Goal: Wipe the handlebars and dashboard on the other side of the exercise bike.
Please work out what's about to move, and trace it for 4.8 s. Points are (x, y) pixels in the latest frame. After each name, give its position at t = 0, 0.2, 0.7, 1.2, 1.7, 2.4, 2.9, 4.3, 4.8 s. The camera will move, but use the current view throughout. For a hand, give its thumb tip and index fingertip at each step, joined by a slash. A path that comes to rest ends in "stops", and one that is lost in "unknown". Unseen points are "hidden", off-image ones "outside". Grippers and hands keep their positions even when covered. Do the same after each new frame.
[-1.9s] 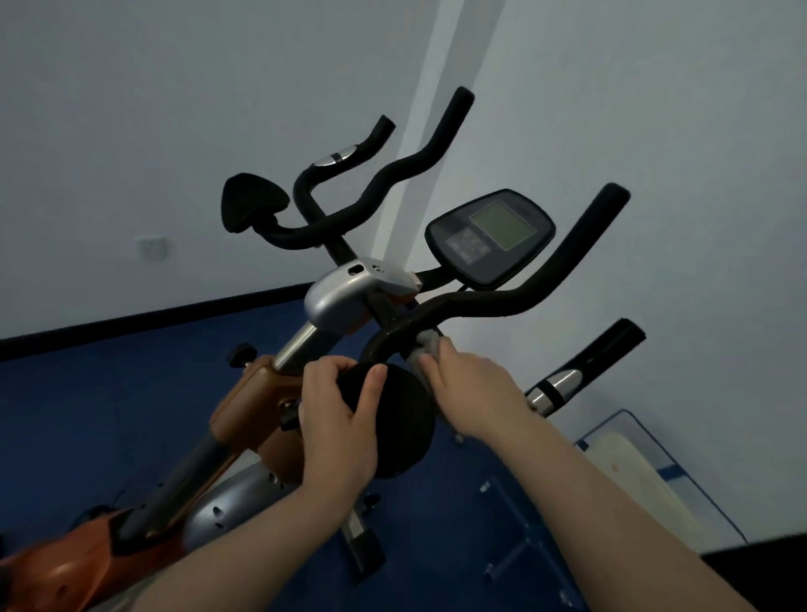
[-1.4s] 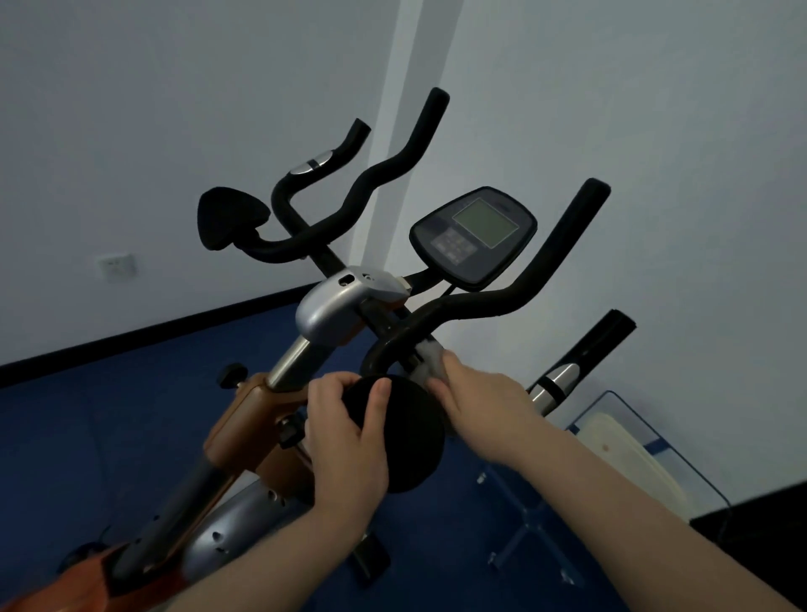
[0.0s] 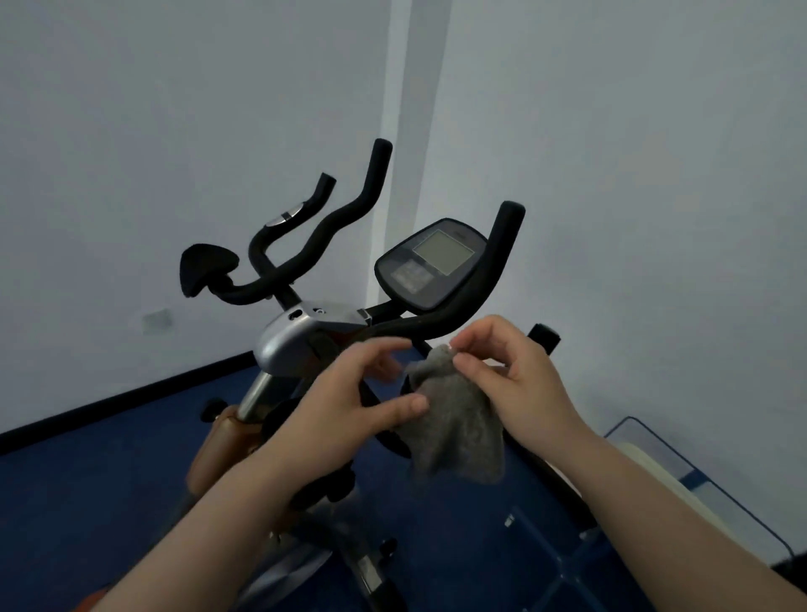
gray cloth: (454, 423) (429, 410) (436, 425) (463, 397) (482, 427) (481, 421) (400, 434) (478, 409) (515, 376)
left hand: (422, 395)/(415, 340) (429, 362)/(433, 309) (424, 363)/(407, 369) (484, 376)/(472, 362) (434, 412)/(437, 417) (335, 405)/(344, 396) (335, 408)/(328, 392) (441, 396)/(451, 397) (450, 395)/(442, 444)
right hand: (453, 355)/(451, 349) (416, 337)/(415, 326) (437, 384)/(454, 394) (495, 326)/(465, 340) (440, 358)/(421, 355) (381, 407)/(396, 426) (392, 457)/(423, 437) (485, 385)/(490, 375) (536, 360)/(512, 341)

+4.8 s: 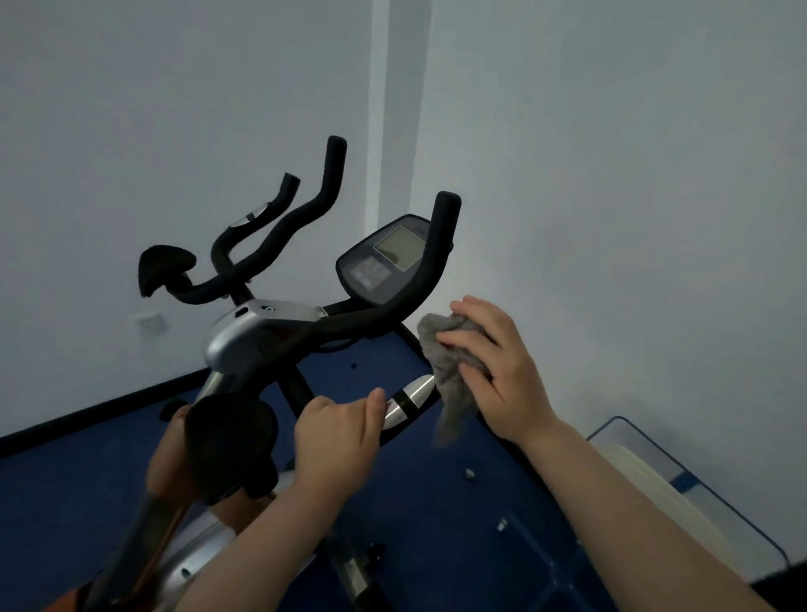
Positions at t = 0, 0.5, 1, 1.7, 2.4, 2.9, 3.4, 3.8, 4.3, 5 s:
gray cloth: (448, 368) (435, 348) (453, 357) (476, 352) (421, 380) (406, 392) (416, 395) (419, 387) (299, 379) (320, 361)
left hand: (378, 388)/(365, 439) (371, 391)/(362, 442) (370, 391)/(360, 442) (369, 392)/(361, 443) (365, 391)/(359, 442) (300, 369)/(311, 370) (230, 385)/(228, 390) (233, 388)/(231, 391) (235, 397)/(230, 395) (239, 416)/(237, 382)
right hand: (470, 352)/(444, 333) (415, 352)/(448, 324) (441, 308)/(440, 319) (461, 292)/(458, 313) (437, 328)/(442, 329) (410, 381)/(416, 376) (304, 426)/(341, 410) (292, 429)/(352, 421) (282, 385)/(305, 370) (316, 324)/(328, 316)

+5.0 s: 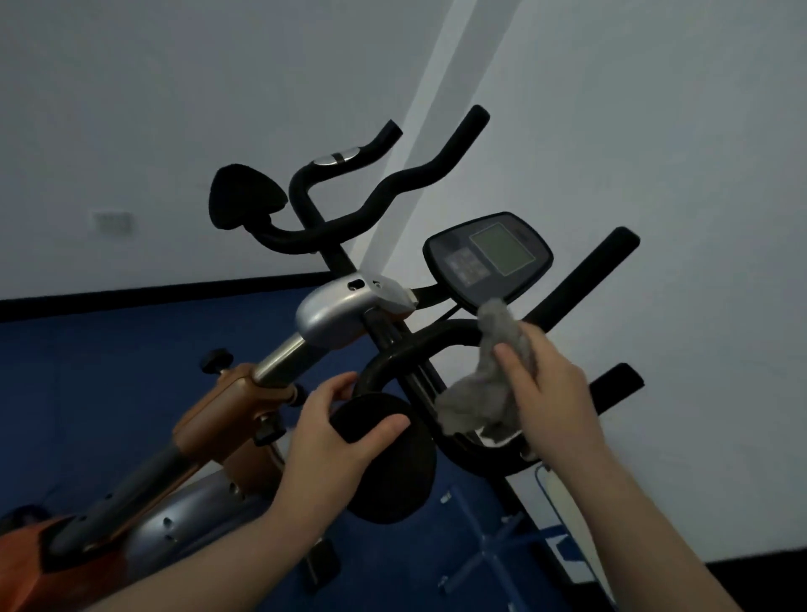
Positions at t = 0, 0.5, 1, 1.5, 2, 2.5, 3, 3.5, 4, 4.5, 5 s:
gray cloth: (483, 379) (468, 342) (408, 329) (397, 356) (419, 350) (415, 367) (407, 366) (429, 349) (448, 341) (477, 326) (458, 354)
left hand: (402, 426)/(364, 372) (403, 426)/(366, 378) (400, 422)/(367, 390) (398, 424)/(360, 391) (403, 427)/(361, 392) (401, 428)/(363, 395) (405, 424)/(364, 392) (409, 402)/(381, 358) (392, 342)/(410, 335) (402, 347)/(418, 337) (402, 350)/(419, 341)
right hand: (497, 343)/(490, 329) (468, 328)/(450, 303) (406, 330)/(407, 338) (378, 360)/(352, 351) (392, 337)/(371, 337) (390, 339)/(353, 328) (374, 364)/(356, 355) (420, 334)/(414, 320) (457, 333)/(457, 317) (489, 296)/(497, 280) (462, 294)/(460, 301)

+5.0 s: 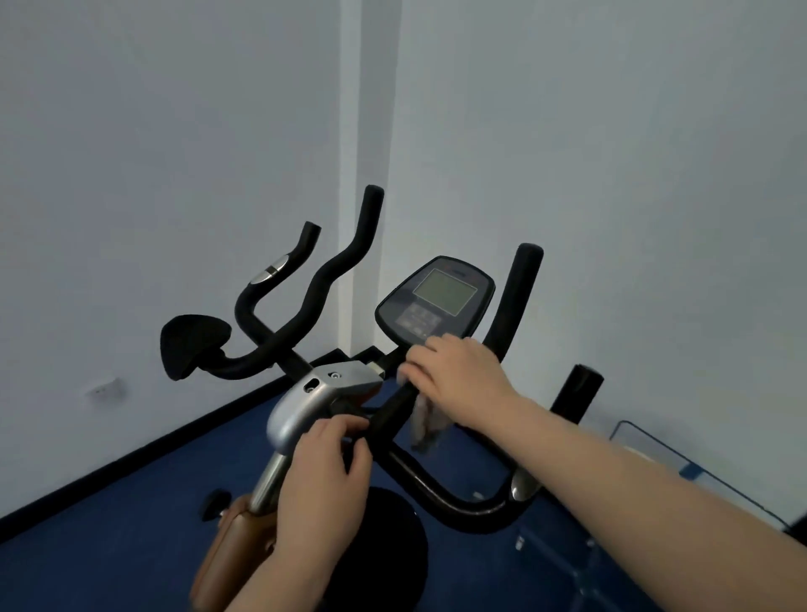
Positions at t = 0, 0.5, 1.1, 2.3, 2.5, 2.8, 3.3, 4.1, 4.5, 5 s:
gray cloth: (426, 414) (458, 390) (479, 371) (520, 287) (509, 315) (506, 319) (507, 371) (485, 391) (468, 410) (484, 383)
left hand: (366, 435)/(375, 422) (387, 407)/(400, 392) (407, 407)/(424, 381) (440, 364)/(449, 361) (439, 364)/(448, 361) (441, 364)/(449, 361) (442, 364)/(449, 360) (425, 373)/(438, 353) (458, 365)/(463, 353) (480, 357)/(468, 343)
right hand: (406, 358)/(412, 362) (451, 354)/(441, 346) (481, 338)/(474, 326) (539, 291)/(509, 259) (519, 314)/(494, 293) (513, 314)/(489, 295) (502, 321)/(477, 306) (474, 371)/(474, 337) (471, 422)/(468, 356) (499, 337)/(506, 345)

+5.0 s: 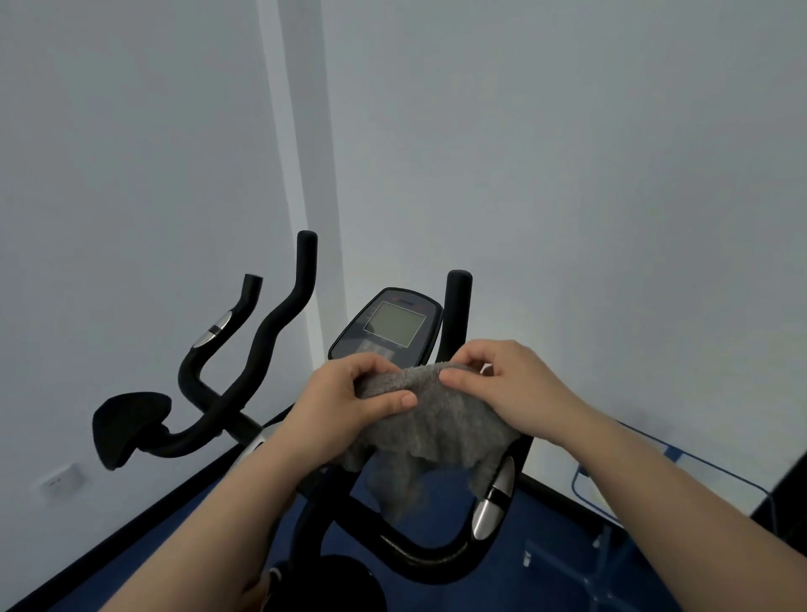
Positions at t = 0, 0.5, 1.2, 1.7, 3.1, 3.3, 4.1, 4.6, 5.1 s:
gray cloth: (426, 423) (460, 414) (481, 342) (447, 305) (440, 316) (434, 312) (439, 305) (454, 282) (405, 383)
left hand: (416, 398)/(406, 383) (487, 436)/(475, 394) (449, 340)/(455, 345) (421, 350)/(424, 342) (434, 372)/(416, 416) (430, 373)/(419, 418) (381, 419)/(387, 420) (382, 422)/(386, 417) (364, 450)/(360, 413)
right hand: (435, 372)/(444, 378) (458, 344)/(451, 364) (492, 273)/(472, 272) (457, 271)/(438, 254) (465, 295)/(451, 277) (465, 283)/(445, 266) (428, 294)/(422, 287) (435, 340)/(429, 341) (380, 390)/(365, 374)

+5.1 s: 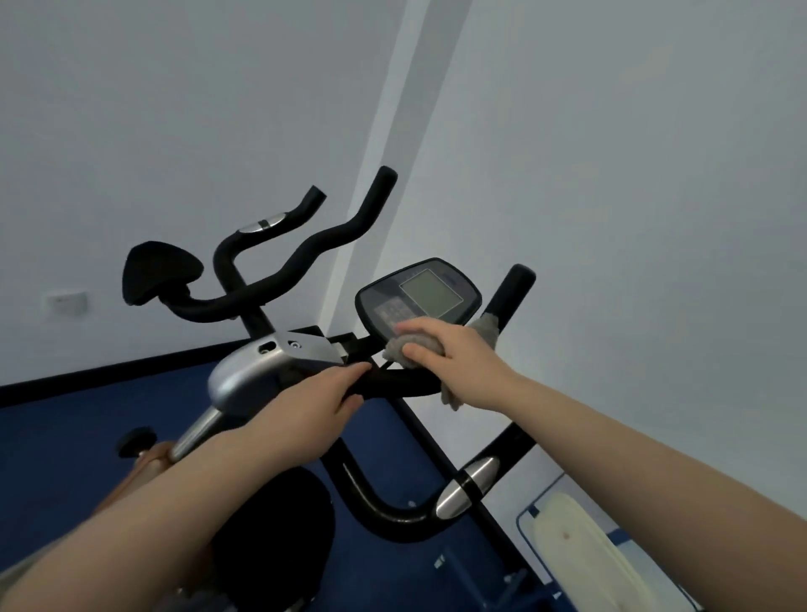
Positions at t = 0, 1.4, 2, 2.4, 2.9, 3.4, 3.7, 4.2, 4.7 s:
gray cloth: (429, 348) (359, 378) (327, 370) (292, 389) (298, 385) (298, 393) (303, 392) (313, 402) (293, 390)
left hand: (363, 390)/(372, 357) (286, 423)/(294, 407) (274, 433)/(288, 415) (216, 368)/(230, 349) (252, 355)/(261, 331) stops
right hand: (403, 344)/(394, 323) (353, 377)/(339, 363) (319, 363)/(335, 371) (279, 401)/(294, 416) (275, 383)/(316, 364) (280, 388)/(322, 391) (288, 385)/(325, 386) (281, 390)/(316, 399) (282, 382)/(308, 387)

